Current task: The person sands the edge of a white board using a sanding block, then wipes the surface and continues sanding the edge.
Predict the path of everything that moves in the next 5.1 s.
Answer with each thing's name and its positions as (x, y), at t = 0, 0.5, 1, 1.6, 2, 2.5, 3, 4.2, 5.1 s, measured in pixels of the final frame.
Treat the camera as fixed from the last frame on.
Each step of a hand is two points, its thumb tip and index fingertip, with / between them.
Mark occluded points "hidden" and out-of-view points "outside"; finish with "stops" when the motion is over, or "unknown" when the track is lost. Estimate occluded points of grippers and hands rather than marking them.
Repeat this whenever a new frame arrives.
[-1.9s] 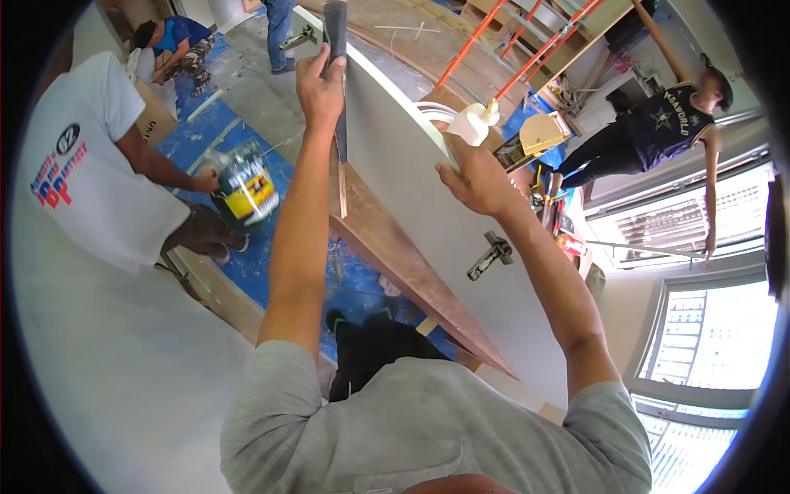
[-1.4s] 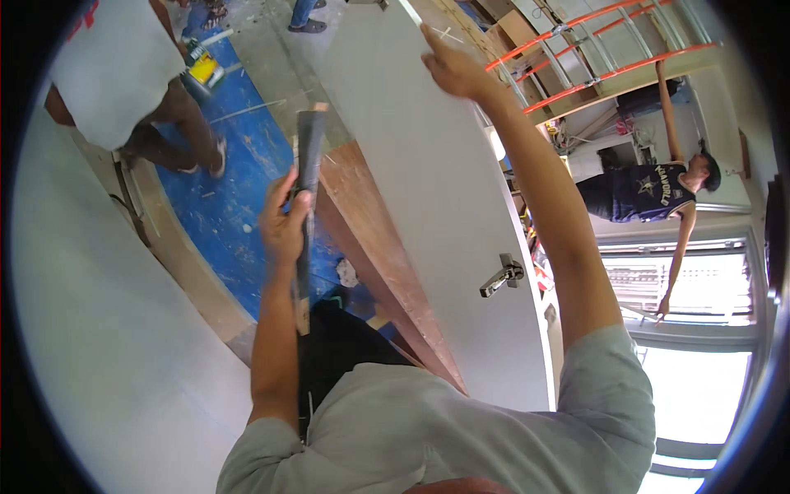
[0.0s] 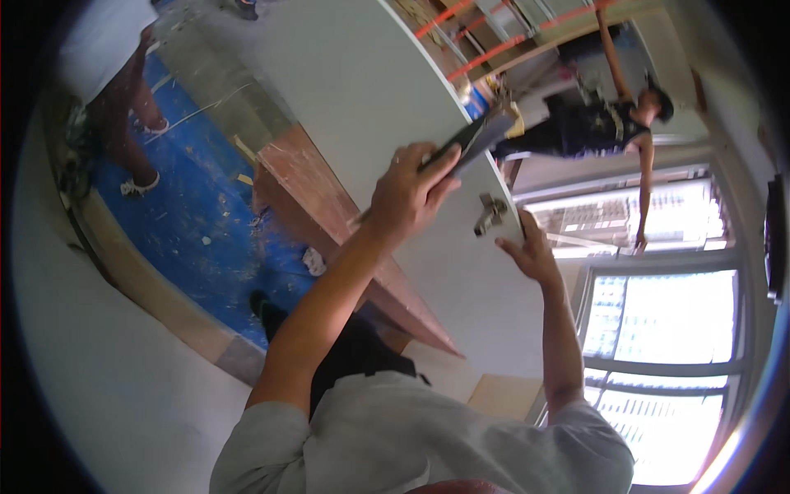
long wooden sanding block with dark sandpaper: (442, 158) (455, 182) (462, 137) (467, 182) (464, 178) (448, 131) (457, 158) (471, 107) (440, 108)
white board with metal hinges: (432, 222) (448, 255) (454, 248) (451, 252) (456, 255) (449, 251) (453, 248) (449, 250) (451, 241)
left hand: (453, 185)/(454, 151) (453, 187)/(468, 163) (452, 169)/(478, 145) (459, 189)/(486, 169) (458, 200)/(486, 176) (455, 152)/(471, 123) (457, 161)/(466, 132) (473, 140)/(485, 107) (447, 135)/(455, 108)
right hand: (499, 236)/(511, 203) (486, 244)/(496, 209) (483, 247)/(492, 207) (487, 251)/(500, 210) stops

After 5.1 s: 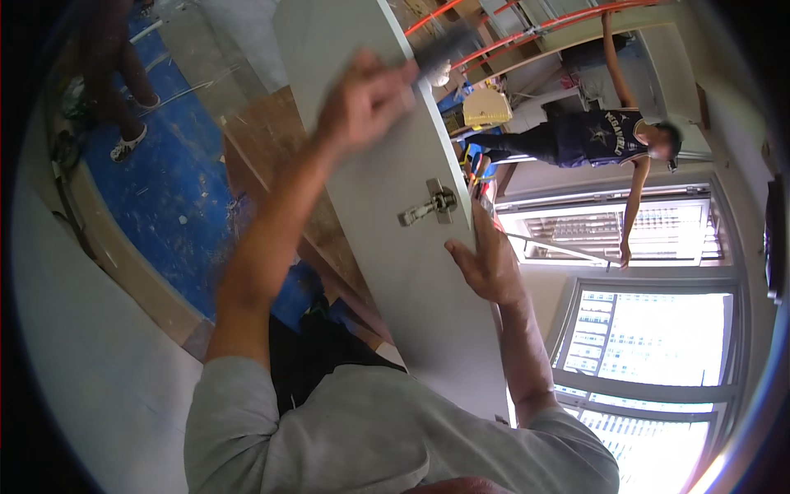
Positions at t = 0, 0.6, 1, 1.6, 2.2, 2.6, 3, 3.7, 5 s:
long wooden sanding block with dark sandpaper: (401, 77) (408, 107) (281, 176) (262, 246) (266, 258) (349, 261) (439, 310) (419, 257) (436, 300)
white board with metal hinges: (407, 228) (410, 231) (390, 232) (397, 210) (397, 215) (400, 219) (437, 282) (443, 316) (452, 310)
left hand: (408, 108)/(417, 77) (404, 116)/(419, 88) (283, 163)/(271, 137) (267, 250)/(251, 225) (272, 255)/(258, 229) (355, 276)/(337, 245) (442, 312)/(447, 292) (455, 228)/(452, 197) (454, 272)/(456, 247)
right hand: (453, 245)/(470, 196) (462, 232)/(468, 188) (397, 128)/(410, 77) (374, 11)/(381, 17) (448, 138)/(437, 136) (465, 308)/(469, 255) (468, 326)/(467, 264) (471, 330)/(472, 270) (475, 332)/(476, 271)

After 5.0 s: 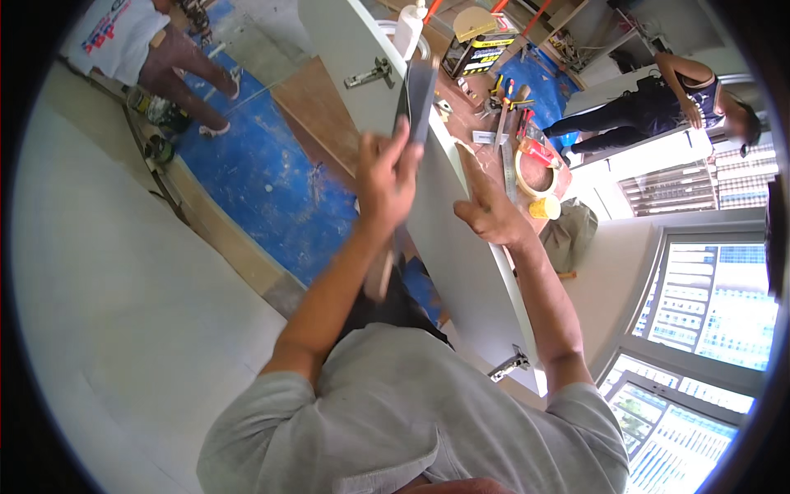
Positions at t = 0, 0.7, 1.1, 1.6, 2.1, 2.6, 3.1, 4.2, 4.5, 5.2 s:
long wooden sanding block with dark sandpaper: (402, 167) (403, 163) (408, 154) (402, 137) (427, 215) (423, 185) (401, 114) (411, 127) (411, 127) (373, 193)
white board with metal hinges: (432, 185) (435, 191) (433, 191) (427, 194) (430, 192) (438, 192) (436, 203) (433, 189) (433, 185) (418, 184)
left hand: (417, 138)/(407, 110) (419, 130)/(401, 104) (418, 123)/(408, 97) (421, 131)/(415, 100) (437, 205)/(436, 173) (434, 174)/(430, 144) (427, 118)/(416, 92) (414, 89)/(396, 72) (416, 87)/(396, 69) (381, 185)/(360, 160)

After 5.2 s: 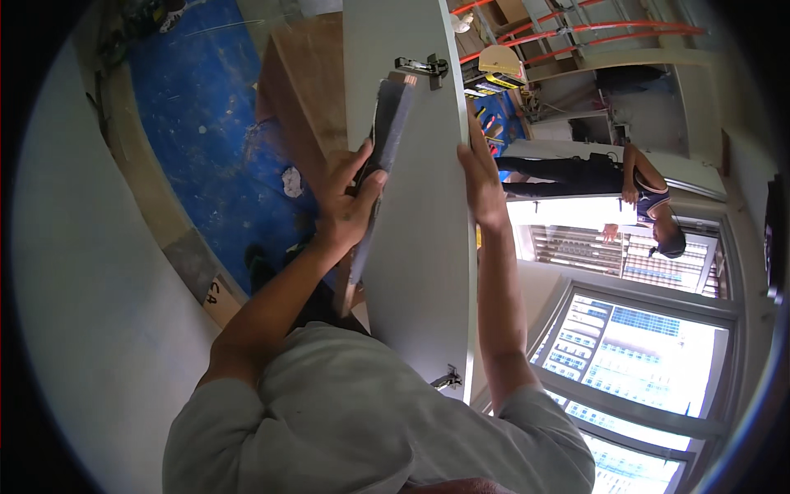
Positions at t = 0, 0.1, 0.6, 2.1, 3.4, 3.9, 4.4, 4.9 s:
long wooden sanding block with dark sandpaper: (372, 185) (359, 191) (330, 216) (432, 190) (421, 256) (418, 209) (466, 246) (456, 272)
white board with metal hinges: (417, 191) (419, 190) (412, 191) (428, 220) (425, 196) (438, 227) (449, 238) (455, 236)
left hand: (380, 180)/(374, 146) (365, 186)/(358, 153) (343, 213)/(335, 180) (442, 190)/(454, 164) (432, 212)/(442, 186) (424, 213)/(428, 181) (476, 245)/(488, 224) (475, 253)/(487, 239)
right hand: (457, 164)/(463, 119) (456, 125)/(454, 97) (451, 52)/(453, 65) (448, 246)/(478, 201) (433, 317)/(455, 284) (451, 308)/(467, 278) (472, 294)/(483, 264) (483, 279)/(493, 247)

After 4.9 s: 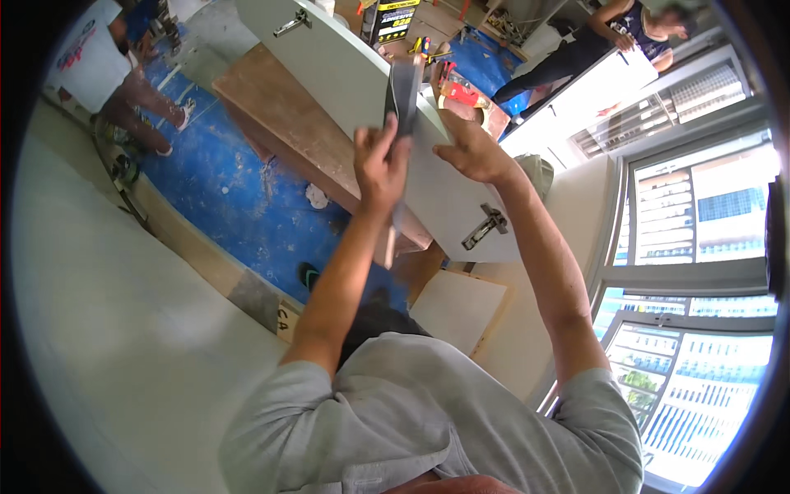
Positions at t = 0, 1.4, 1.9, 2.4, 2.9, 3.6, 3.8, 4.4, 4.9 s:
long wooden sanding block with dark sandpaper: (395, 154) (400, 111) (425, 115) (401, 90) (403, 106) (341, 39) (369, 97) (322, 167) (333, 176)
white board with metal hinges: (377, 123) (395, 118) (384, 104) (385, 115) (388, 116) (381, 116) stops
left hand: (405, 128)/(397, 103) (414, 92)/(406, 70) (440, 120)/(432, 90) (422, 85)/(410, 59) (421, 95)/(410, 73) (363, 29)/(353, 17) (376, 75)/(362, 57) (328, 159)/(318, 140) (340, 166)/(324, 146)
right hand: (439, 152)/(433, 117) (448, 147)/(442, 104) (457, 151)/(453, 106) (455, 148)/(449, 103) (455, 141)/(449, 97) (462, 145)/(458, 111) (451, 135)/(452, 103) (398, 52)/(418, 65) (492, 177)/(495, 153)

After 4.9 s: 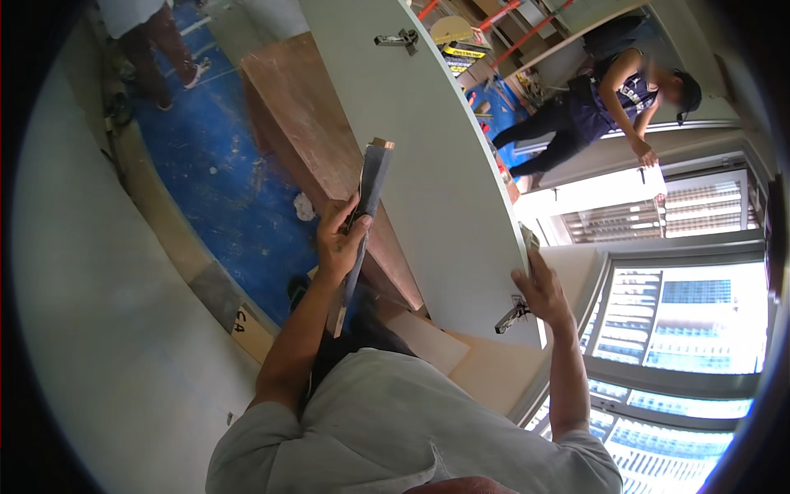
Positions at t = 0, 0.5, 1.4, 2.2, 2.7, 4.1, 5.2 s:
long wooden sanding block with dark sandpaper: (360, 228) (437, 233) (447, 157) (475, 177) (485, 227) (460, 205) (447, 227)
white board with metal hinges: (426, 173) (422, 172) (454, 203) (437, 169) (440, 168) (420, 174) (413, 169)
left hand: (370, 220)/(360, 192) (449, 220)/(436, 191) (466, 130)/(449, 95) (486, 186)/(499, 164) (485, 231)/(500, 210) (470, 210)/(476, 183) (467, 226)/(469, 197)
right hand: (513, 276)/(520, 251) (512, 338)/(524, 299) (498, 299)/(507, 248) (505, 280)/(517, 227) (503, 286)/(515, 231) (494, 290)/(505, 235) (496, 290)/(509, 236)

